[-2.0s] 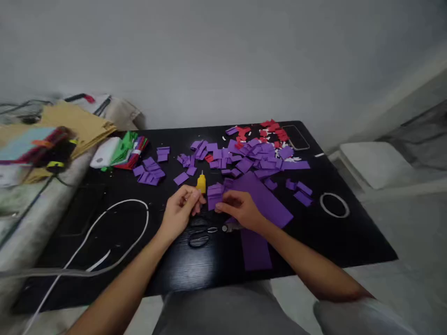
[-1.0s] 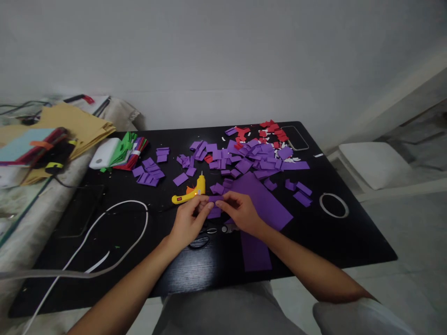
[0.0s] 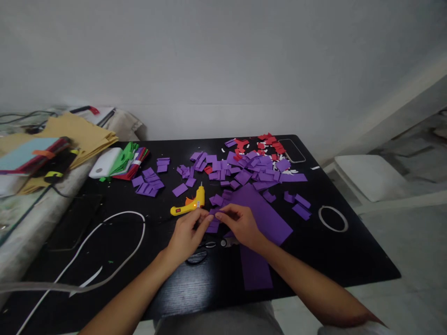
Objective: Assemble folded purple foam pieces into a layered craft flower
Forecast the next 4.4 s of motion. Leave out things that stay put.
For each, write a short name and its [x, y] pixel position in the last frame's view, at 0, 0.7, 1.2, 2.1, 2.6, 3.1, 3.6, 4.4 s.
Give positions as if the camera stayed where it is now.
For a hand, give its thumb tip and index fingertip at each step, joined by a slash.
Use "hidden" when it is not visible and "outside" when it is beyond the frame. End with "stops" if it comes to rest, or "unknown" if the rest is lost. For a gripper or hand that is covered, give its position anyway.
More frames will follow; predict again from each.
small folded purple foam piece: [214, 221] [209, 212] [208, 214] [208, 215] [208, 214] [211, 205] [209, 205] [214, 213]
left hand: [211, 217]/[209, 221] [207, 211]/[201, 219] [213, 217]/[209, 221] [208, 213]/[206, 216] [206, 211]/[206, 214] [214, 218]/[209, 199] [202, 205]/[202, 202] [218, 224]/[211, 219]
right hand: [214, 215]/[216, 217] [213, 218]/[215, 211] [214, 213]/[218, 205] [211, 217]/[213, 210] [210, 218]/[216, 214] [219, 204]/[217, 193] [224, 198]/[216, 196] [215, 212]/[213, 204]

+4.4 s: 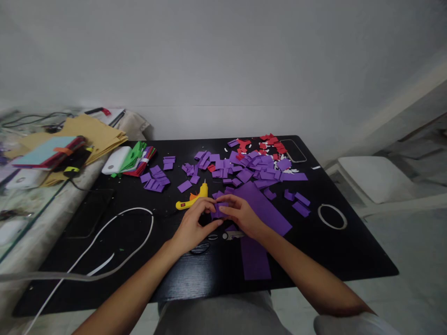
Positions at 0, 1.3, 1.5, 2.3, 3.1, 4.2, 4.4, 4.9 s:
long purple foam strip: [254, 248] [254, 248] [254, 248] [224, 225] [206, 220] [196, 215] [193, 216] [194, 209]
left hand: [221, 220]/[215, 215] [209, 232]/[215, 223] [211, 248]/[219, 232] [214, 176]/[221, 170] [215, 188]/[235, 196] [213, 179]/[213, 183] [209, 176]/[210, 184] [211, 177]/[208, 182]
right hand: [218, 208]/[217, 201] [242, 204]/[243, 196] [248, 221]/[242, 199] [243, 193]/[251, 175] [218, 174]/[229, 166] [212, 183]/[218, 172] [211, 187]/[216, 172] [209, 188]/[215, 174]

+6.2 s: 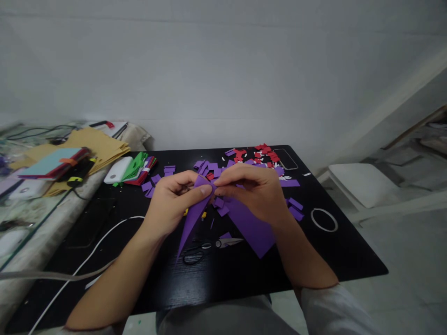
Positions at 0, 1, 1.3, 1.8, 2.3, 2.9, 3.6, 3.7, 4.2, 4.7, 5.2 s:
long purple foam strip: [193, 214] [192, 216] [192, 216] [194, 211] [199, 207] [201, 205] [201, 208] [201, 208] [202, 207] [204, 212] [212, 186]
left hand: [212, 187]/[209, 190] [213, 190]/[208, 194] [212, 189]/[209, 192] [213, 183]/[208, 185] [205, 176]/[205, 187] [207, 176]/[208, 181] [210, 179]/[208, 182] [211, 178]/[209, 183] [211, 179]/[209, 181] [218, 185]/[213, 186] [205, 189]/[200, 191]
right hand: [214, 192]/[215, 185] [212, 192]/[213, 189] [213, 192]/[213, 190] [210, 187]/[215, 188] [212, 184]/[218, 188] [216, 178]/[222, 182] [211, 181]/[216, 180] [211, 179]/[216, 181] [216, 174]/[218, 178] [211, 173]/[215, 179] [245, 149]/[243, 156]

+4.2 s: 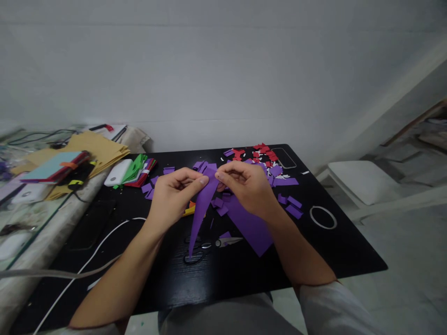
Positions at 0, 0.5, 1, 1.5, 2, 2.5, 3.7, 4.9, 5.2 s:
long purple foam strip: [200, 207] [202, 211] [210, 186] [189, 173] [218, 216] [218, 207] [218, 209] [226, 215] [226, 215]
left hand: [208, 179]/[207, 181] [216, 185]/[211, 186] [203, 189]/[198, 191] [163, 155]/[161, 157] [213, 189]/[205, 194] [213, 187]/[209, 191] [212, 186]/[210, 190] [208, 192]/[211, 184] [208, 191]/[211, 184]
right hand: [213, 174]/[215, 178] [209, 173]/[213, 179] [241, 149]/[239, 156] [224, 188]/[232, 191] [208, 182]/[211, 173] [205, 180]/[214, 173] [207, 179]/[214, 170] [207, 188]/[208, 178] [206, 189]/[208, 178]

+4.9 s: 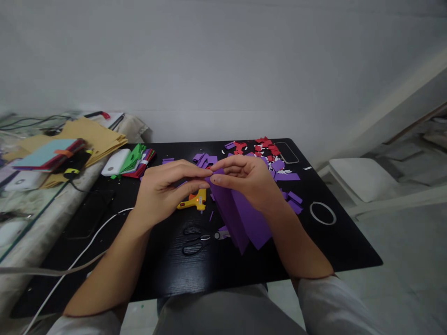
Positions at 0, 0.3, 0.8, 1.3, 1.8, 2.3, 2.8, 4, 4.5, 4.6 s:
long purple foam strip: [228, 208] [228, 209] [226, 206] [225, 203] [219, 194] [227, 203] [210, 214] [214, 270] [214, 282] [214, 281]
left hand: [209, 185]/[212, 176] [209, 184]/[212, 176] [207, 180]/[209, 168] [204, 176]/[204, 182] [201, 172]/[200, 177] [206, 170]/[204, 173] [181, 192]/[179, 199] [201, 291]/[209, 280] [199, 296]/[207, 291] [200, 295]/[208, 291]
right hand: [208, 180]/[210, 170] [207, 181]/[209, 169] [209, 178]/[213, 166] [208, 177]/[210, 161] [213, 162]/[206, 171] [202, 173]/[205, 181] [221, 216]/[226, 224] [224, 288]/[218, 275] [229, 292]/[220, 288] [228, 292]/[220, 289]

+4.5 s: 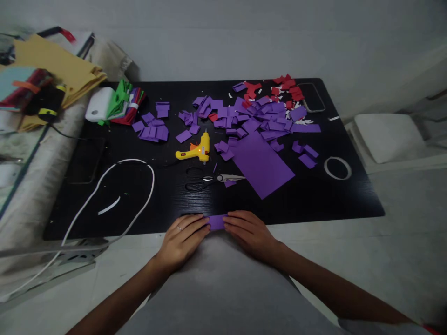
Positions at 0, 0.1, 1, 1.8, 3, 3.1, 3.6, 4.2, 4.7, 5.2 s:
long purple foam strip: [217, 222] [217, 222] [217, 223] [221, 221] [208, 218] [207, 219] [214, 216] [212, 215] [216, 215] [204, 216]
left hand: [204, 232]/[210, 229] [204, 232]/[211, 229] [204, 230]/[209, 229] [219, 231]/[223, 215] [197, 220]/[204, 216] [197, 219]/[202, 217] [197, 218]/[203, 215] [201, 213]/[204, 214] [211, 206]/[207, 210] [179, 207]/[174, 212]
right hand: [230, 230]/[222, 227] [230, 231]/[222, 228] [229, 229]/[223, 229] [246, 224]/[241, 221] [212, 217]/[212, 219] [211, 214]/[213, 217] [235, 205]/[239, 213] [229, 208]/[232, 215] [225, 211]/[227, 214] [227, 212]/[228, 216]

